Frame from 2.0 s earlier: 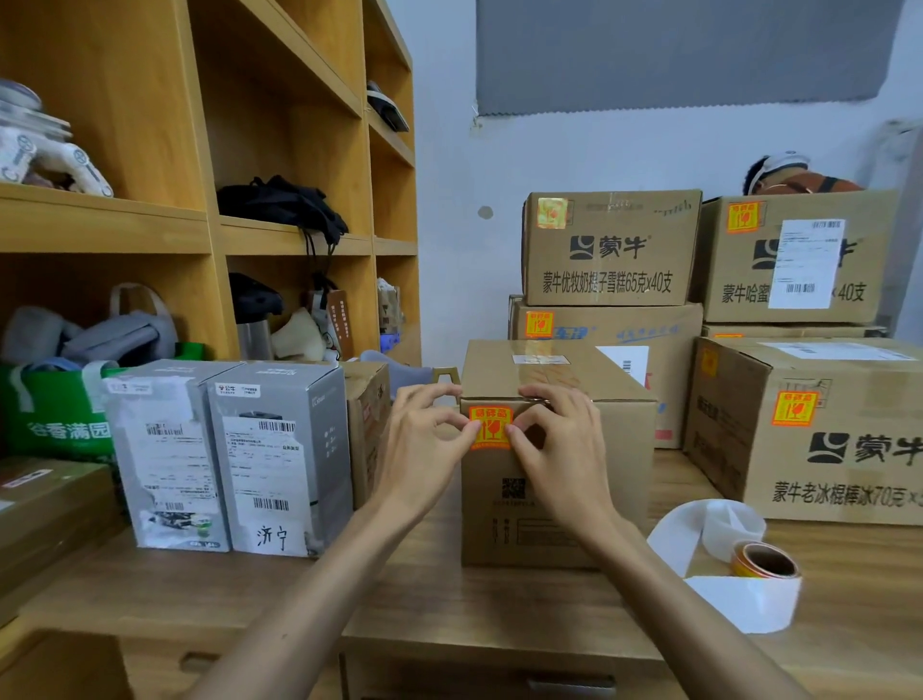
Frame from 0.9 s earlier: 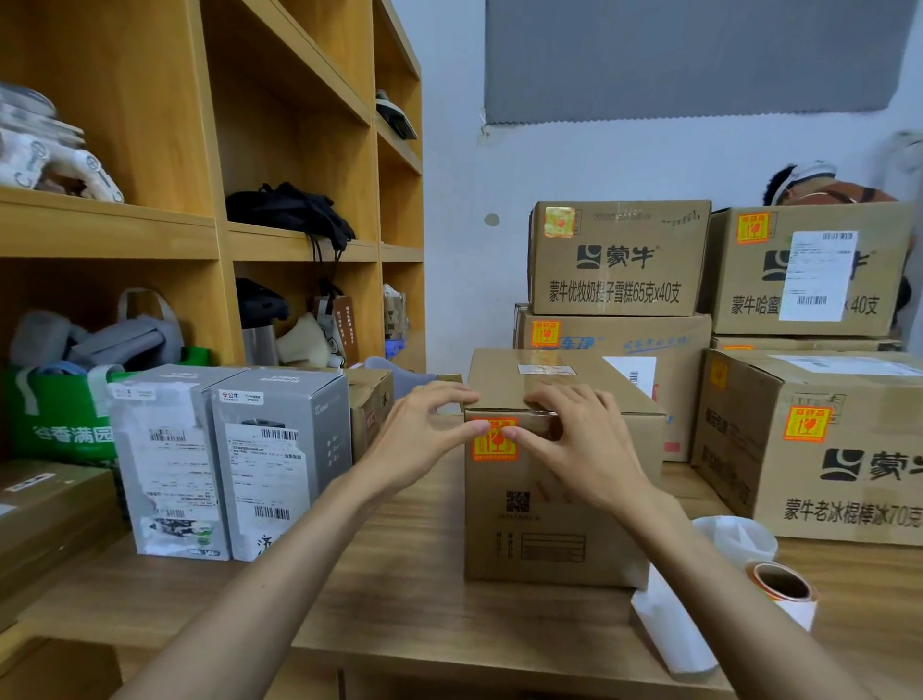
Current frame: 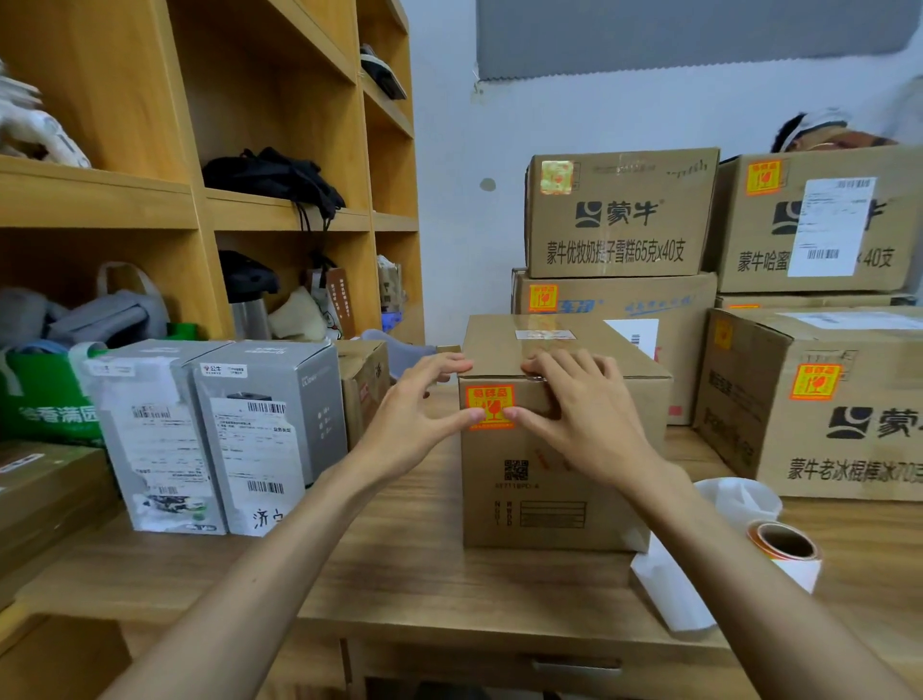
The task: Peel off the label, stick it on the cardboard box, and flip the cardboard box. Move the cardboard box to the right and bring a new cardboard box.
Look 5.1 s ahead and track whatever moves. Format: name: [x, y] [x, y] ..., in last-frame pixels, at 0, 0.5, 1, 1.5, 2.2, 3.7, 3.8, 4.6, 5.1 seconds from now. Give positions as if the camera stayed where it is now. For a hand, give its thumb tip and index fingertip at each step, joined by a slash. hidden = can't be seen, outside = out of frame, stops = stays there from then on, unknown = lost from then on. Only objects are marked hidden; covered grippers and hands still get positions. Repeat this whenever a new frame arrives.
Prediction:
brown cardboard box marked UN3481: [560, 436] [560, 436] [550, 440] [542, 461] [558, 437] [652, 410] [657, 404] stops
gray carton with handwritten characters: [268, 437] [268, 437] [268, 437] [268, 437] [268, 437] [268, 437] [268, 437] [280, 439] [475, 440]
orange fragile sticker: [489, 406] [488, 406] [474, 405] [423, 384] hidden hidden hidden hidden hidden
left hand: [485, 408]/[477, 362] [490, 421]/[474, 361] [469, 419]/[462, 356] [531, 439]/[524, 369] [470, 401]/[456, 349] [445, 326]/[445, 294] [389, 319]/[390, 296] [266, 371]/[265, 345] [448, 365]/[437, 341]
right hand: [507, 405]/[528, 377] [502, 421]/[531, 376] [609, 415]/[611, 361] [536, 403]/[546, 389] [638, 398]/[644, 350] [602, 354]/[613, 333] [539, 353]/[556, 339] [312, 394]/[345, 350] [509, 368]/[505, 334]

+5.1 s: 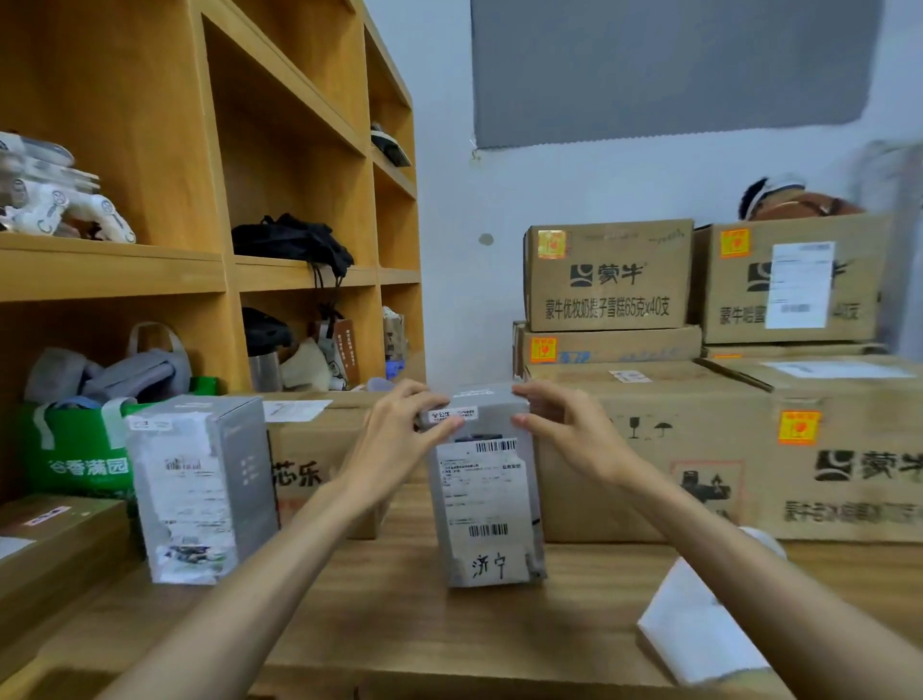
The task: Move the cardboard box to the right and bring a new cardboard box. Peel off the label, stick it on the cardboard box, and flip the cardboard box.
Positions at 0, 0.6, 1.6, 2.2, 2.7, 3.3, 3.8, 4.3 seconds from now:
gray carton with handwritten characters: [486, 486] [576, 495] stops
label roll with trailing white backing: [776, 594] [776, 594] [798, 597] [812, 614] [808, 607] [809, 595] [809, 594] [796, 592]
orange fragile sticker: hidden hidden hidden [802, 626] [791, 626] [788, 631] [796, 632] [822, 625]
left hand: [461, 417]/[450, 395] [548, 435]/[546, 404] [787, 618]/[767, 618] [707, 579]/[725, 565] [764, 604]/[763, 621] [762, 599]/[773, 622] [765, 601]/[784, 616] [745, 583]/[756, 607]
right hand: [515, 419]/[511, 388] [621, 437]/[612, 408] [800, 614]/[787, 595] [795, 614]/[794, 612] [789, 619]/[789, 609] [767, 623]/[797, 630] [777, 614]/[799, 630] [845, 640]/[863, 658]

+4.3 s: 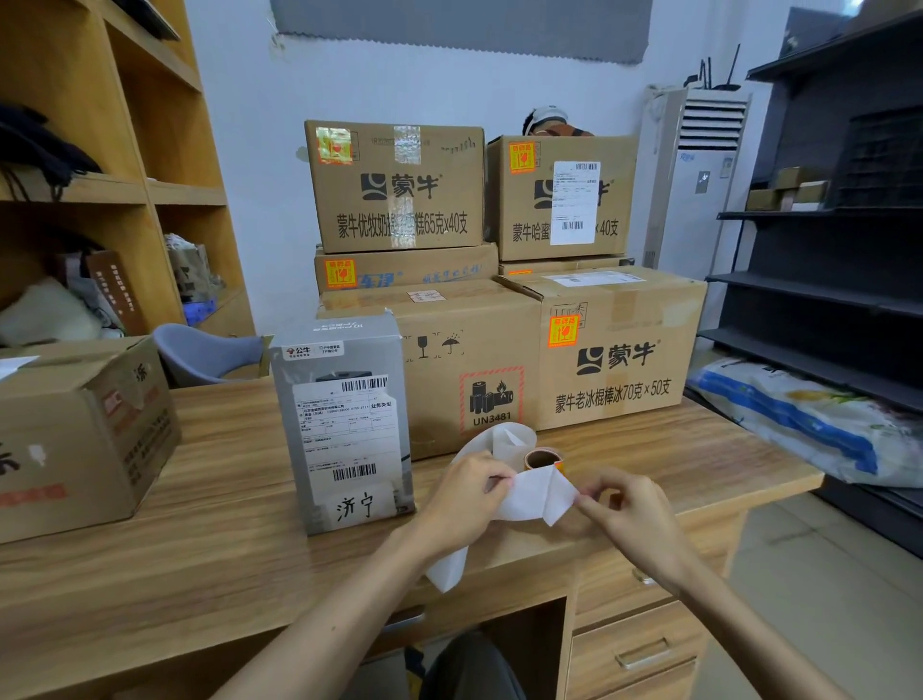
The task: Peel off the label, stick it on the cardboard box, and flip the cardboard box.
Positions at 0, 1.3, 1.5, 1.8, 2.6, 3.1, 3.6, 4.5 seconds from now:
orange fragile sticker: [561, 494] [405, 386] [364, 379] [328, 394] [311, 376] stops
left hand: [510, 473]/[519, 491] [394, 364]/[405, 372] [343, 367]/[351, 382] [297, 380]/[304, 389] [293, 368]/[287, 378] [294, 365]/[285, 374] [296, 359]/[278, 308] [298, 371]/[291, 333]
right hand: [576, 501]/[584, 511] [428, 399]/[449, 410] [398, 383]/[412, 395] [344, 382]/[349, 399] [330, 373]/[342, 382] [329, 369]/[343, 378] [316, 350]/[337, 317] [317, 365]/[338, 337]

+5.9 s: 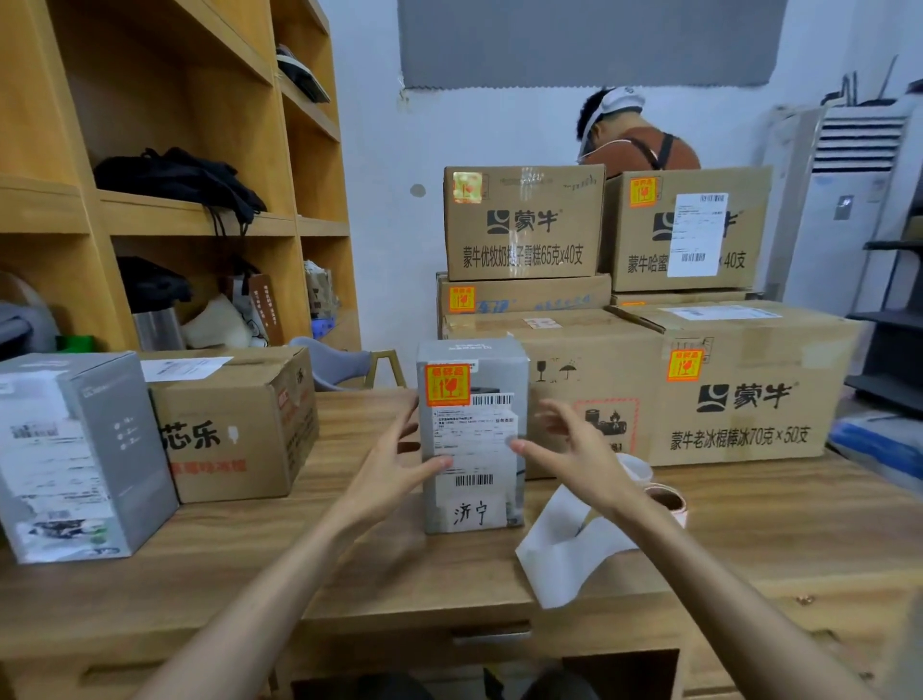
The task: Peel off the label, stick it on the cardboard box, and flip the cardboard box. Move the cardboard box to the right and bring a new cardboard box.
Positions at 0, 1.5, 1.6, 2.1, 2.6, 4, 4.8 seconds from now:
gray carton with handwritten characters: [473, 436] [860, 413] [858, 416] [846, 408] stops
orange fragile sticker: [448, 384] [868, 354] stops
left hand: [459, 457]/[420, 388] [847, 428]/[784, 359] [849, 430]/[785, 361] [844, 426]/[782, 365] [824, 423]/[784, 381] [588, 497]/[585, 505] [186, 365]/[194, 357]
right hand: [513, 442]/[537, 401] [903, 414]/[903, 407] [899, 417]/[897, 408] [880, 409]/[881, 400] [904, 422]/outside [663, 514]/[654, 500] [314, 421]/[334, 416]

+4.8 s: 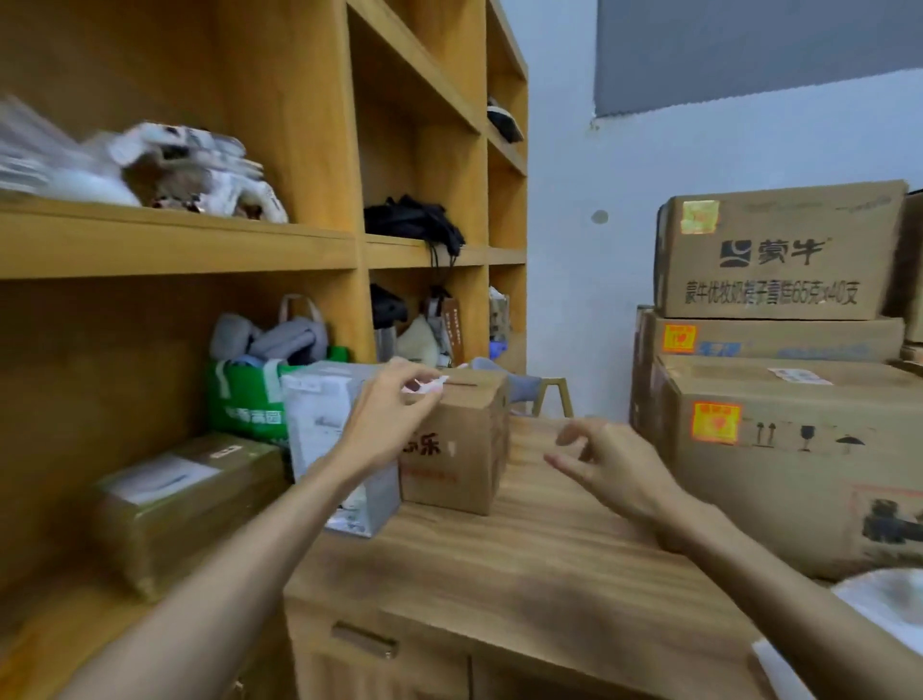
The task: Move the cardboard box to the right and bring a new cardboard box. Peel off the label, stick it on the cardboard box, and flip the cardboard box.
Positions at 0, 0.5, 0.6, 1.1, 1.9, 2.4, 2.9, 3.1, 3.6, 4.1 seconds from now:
gray carton with torn shipping labels: [339, 447] [333, 446] [335, 447] [500, 453] [686, 496] stops
left hand: [439, 386]/[444, 378] [315, 406]/[288, 373] [319, 410]/[305, 379] [478, 404]/[464, 357] [660, 446]/[627, 391] [846, 497]/[832, 455] outside outside outside outside
right hand: [542, 454]/[558, 451] [342, 408]/[378, 386] [341, 408]/[380, 389] [525, 396]/[537, 372] [724, 440]/[726, 405] outside outside outside outside outside

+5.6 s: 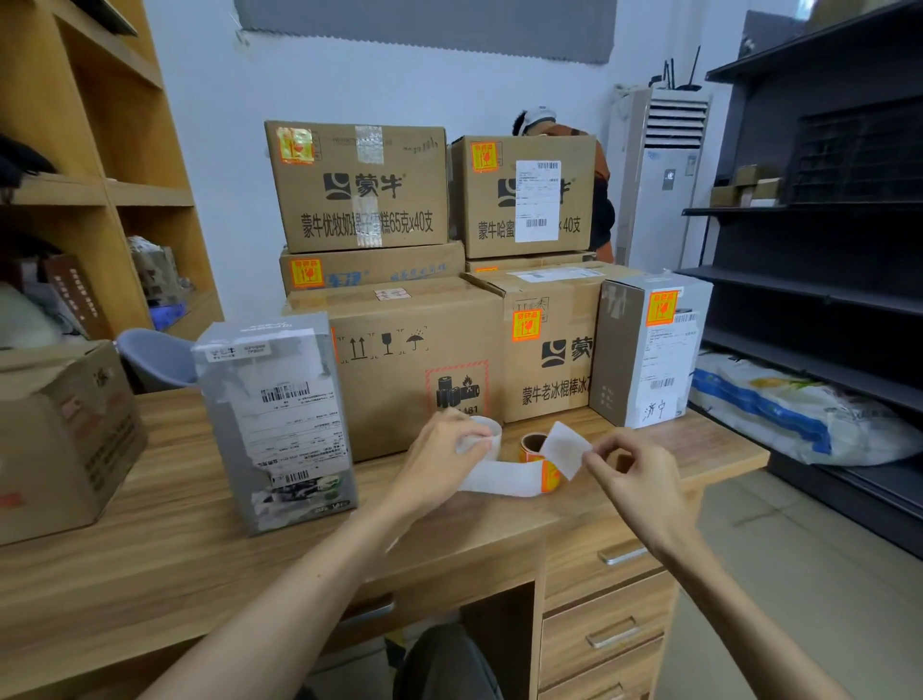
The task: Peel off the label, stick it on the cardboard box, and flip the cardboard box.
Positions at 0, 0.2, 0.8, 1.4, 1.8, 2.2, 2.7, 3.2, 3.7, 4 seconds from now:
orange fragile sticker: [565, 449] [506, 409] [325, 362] [220, 403] [207, 376] [216, 375] stops
left hand: [487, 436]/[498, 438] [479, 394]/[481, 409] [311, 352]/[317, 362] [207, 388]/[210, 395] [206, 369]/[200, 373] [214, 369]/[204, 376] [217, 367]/[208, 375] [212, 365]/[189, 304] [224, 347]/[220, 331] [213, 352]/[221, 330]
right hand: [587, 456]/[589, 464] [526, 423]/[535, 432] [355, 384]/[369, 388] [257, 392]/[266, 401] [247, 371]/[256, 377] [255, 369]/[265, 376] [258, 370]/[267, 377] [246, 362]/[263, 324] [231, 350]/[262, 338] [245, 350]/[263, 336]

